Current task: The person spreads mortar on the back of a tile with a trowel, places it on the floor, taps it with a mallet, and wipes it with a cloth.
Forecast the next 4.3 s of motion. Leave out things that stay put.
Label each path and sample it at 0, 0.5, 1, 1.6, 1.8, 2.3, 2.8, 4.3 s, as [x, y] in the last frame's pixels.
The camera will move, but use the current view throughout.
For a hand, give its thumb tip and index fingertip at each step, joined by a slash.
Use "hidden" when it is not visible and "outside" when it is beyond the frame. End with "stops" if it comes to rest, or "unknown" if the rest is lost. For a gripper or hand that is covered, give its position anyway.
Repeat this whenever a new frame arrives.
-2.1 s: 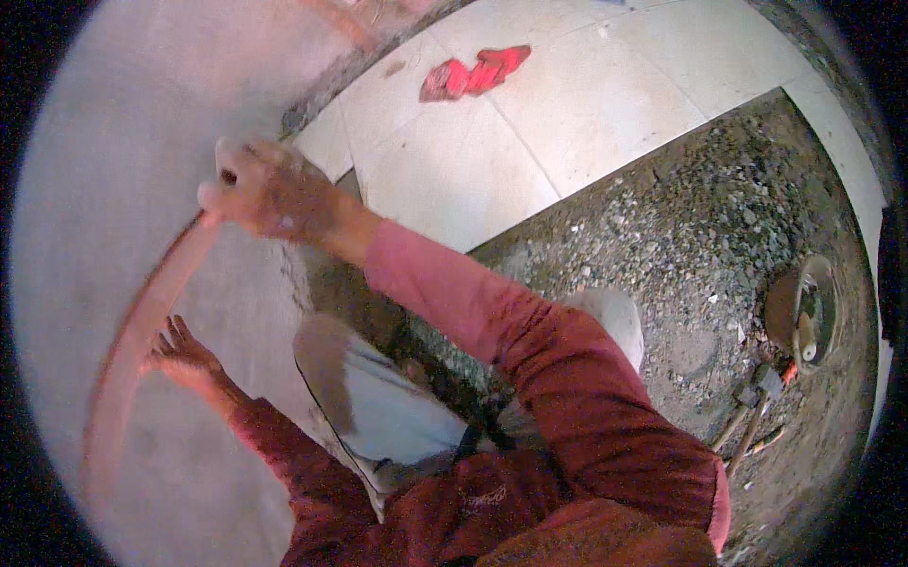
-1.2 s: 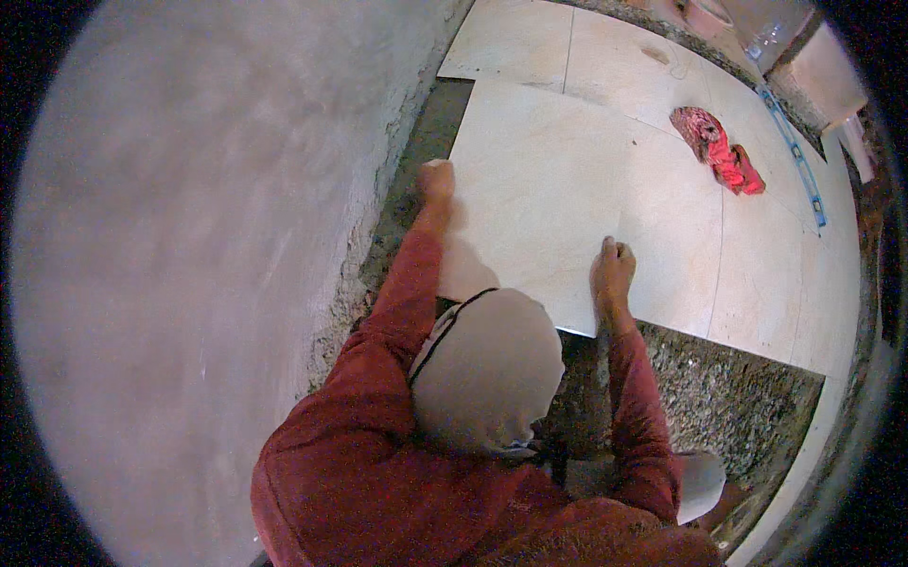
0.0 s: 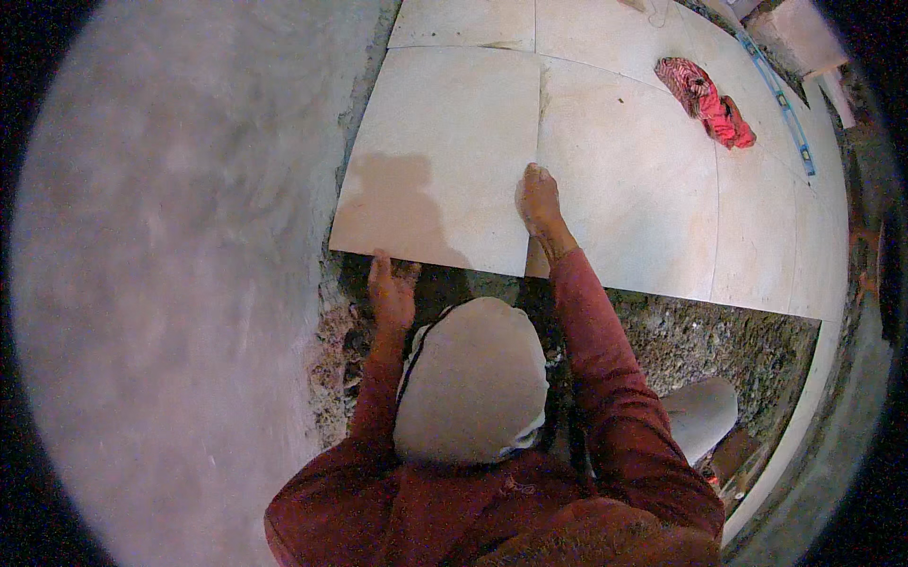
rubber mallet with wooden handle: [731, 535] [731, 535] [731, 535] [731, 535] [731, 535] [731, 535] [731, 535] [531, 93]
left hand: [391, 252]/[393, 245] [388, 253]/[394, 252] [394, 251]/[397, 252] [400, 226]/[391, 222] [466, 194]/[443, 162] [453, 195]/[441, 164] [414, 162]/[393, 133] [460, 150]/[430, 99]
right hand: [529, 165]/[522, 178] [521, 180]/[526, 175] [537, 176]/[547, 186] [510, 154]/[507, 144] [552, 177]/[550, 160] [720, 432]/[730, 426] [603, 526]/[610, 525] [565, 128]/[578, 126]

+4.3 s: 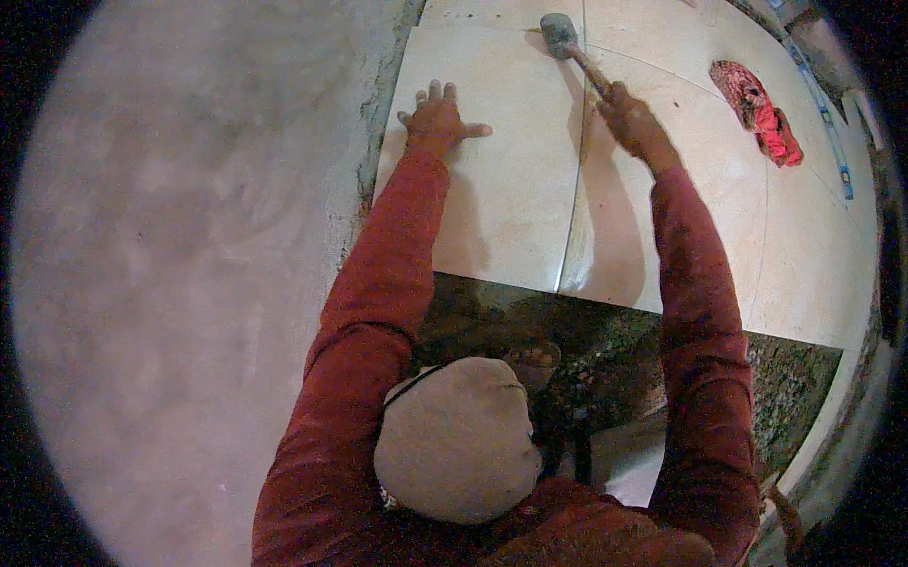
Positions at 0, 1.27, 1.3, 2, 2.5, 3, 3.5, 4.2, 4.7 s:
rubber mallet with wooden handle: [583, 62] [445, 55] [449, 53] [558, 46] [584, 69] [493, 39] [459, 35] [467, 38] [543, 52]
right hand: [601, 102]/[613, 99] [465, 85]/[470, 55] [467, 84]/[473, 55] [566, 89]/[576, 65] [593, 100]/[600, 78] [494, 56]/[503, 28] [464, 68]/[472, 43] [473, 72]/[481, 49] [558, 85]/[569, 57]

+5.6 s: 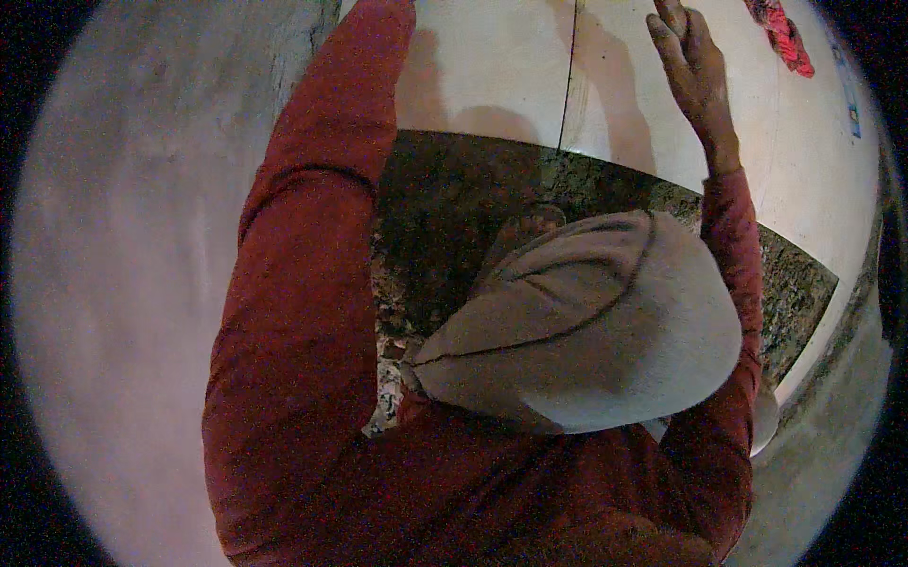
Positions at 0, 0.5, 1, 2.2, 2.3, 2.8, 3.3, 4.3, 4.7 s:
rubber mallet with wooden handle: [667, 11] [592, 42] [595, 19] outside outside outside outside [629, 48] [677, 150]
left hand: outside [449, 17]/outside [495, 16]/outside [508, 59]/[460, 43] [513, 56]/[467, 37] [506, 58]/[458, 39] [516, 69]/[476, 43] [503, 57]/[461, 40] [491, 92]/[466, 41]
right hand: [653, 19]/[662, 4] [616, 103]/[631, 92] [621, 90]/[623, 94] [542, 13]/[562, 11] [532, 27]/[551, 24] [504, 16]/[532, 21] [534, 42]/[552, 39] [632, 95]/[648, 95] [669, 161]/[674, 147]

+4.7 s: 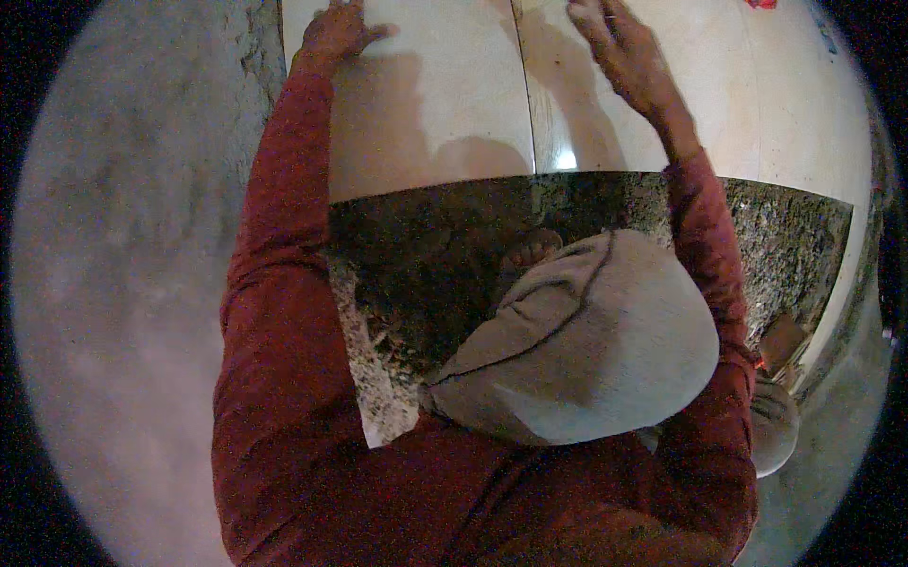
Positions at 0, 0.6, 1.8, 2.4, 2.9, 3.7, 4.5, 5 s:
rubber mallet with wooden handle: [585, 6] [599, 49] outside outside outside outside outside [533, 20]
left hand: [383, 39]/outside [415, 80]/[354, 11] outside [351, 10]/outside [344, 17]/[309, 17] outside [371, 86]/[317, 22] [376, 72]/[324, 6]
right hand: [572, 14]/[587, 12] [609, 88]/[618, 69] outside outside outside outside outside [561, 72]/[568, 46]

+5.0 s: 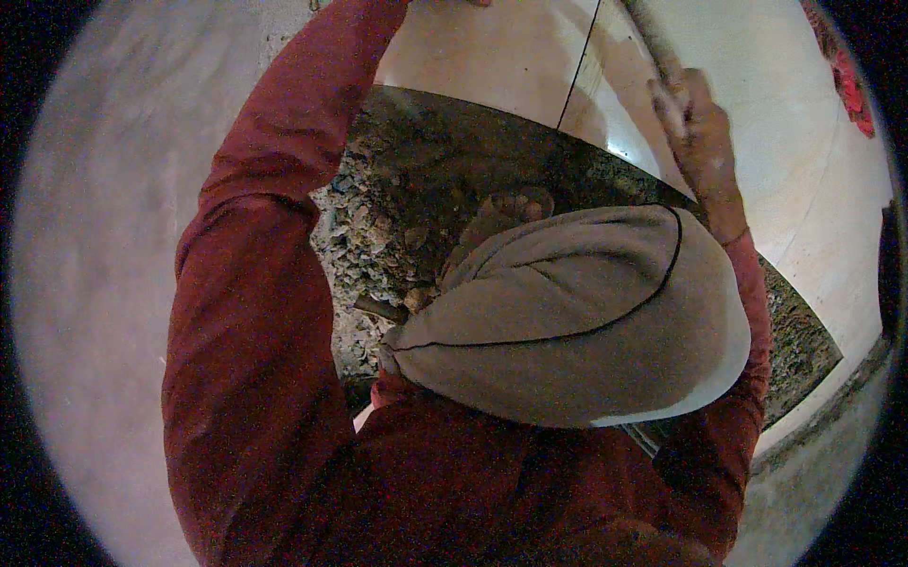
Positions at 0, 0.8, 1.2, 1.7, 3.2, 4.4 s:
rubber mallet with wooden handle: [650, 34] [576, 94] [562, 92] hidden outside [522, 31]
left hand: [477, 5]/outside [484, 1]/outside outside outside outside outside
right hand: [651, 91]/[670, 72] [638, 147]/[652, 131] [626, 147]/[648, 135] outside outside [611, 101]/[623, 71]

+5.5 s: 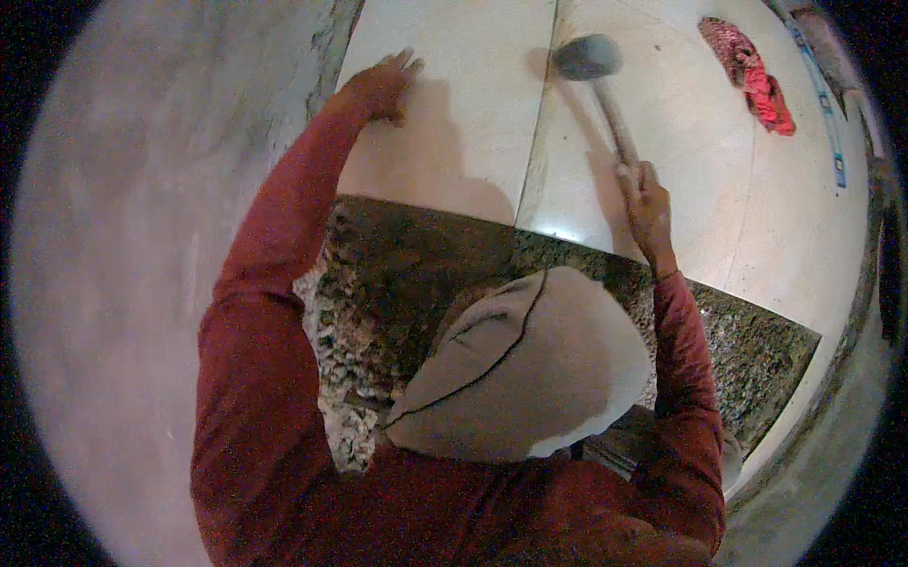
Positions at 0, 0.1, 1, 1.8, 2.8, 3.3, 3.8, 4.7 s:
rubber mallet with wooden handle: [607, 106] [666, 107] [772, 178] [772, 178] [772, 178] [772, 178] [772, 178] [787, 187]
red striped cloth: [749, 77] [749, 77] [710, 31] outside outside [585, 19] [554, 232] [660, 129]
left hand: [395, 116]/[417, 58] [423, 101]/[419, 55] [458, 63]/[429, 35] [460, 66]/[429, 39] [462, 61]/[431, 35] [458, 59]/[431, 33] [457, 51]/[434, 26] outside
right hand: [623, 173]/[631, 175] [665, 168]/[669, 172] [685, 28]/[685, 10] outside outside outside [538, 259]/[525, 232] [764, 213]/[771, 215]

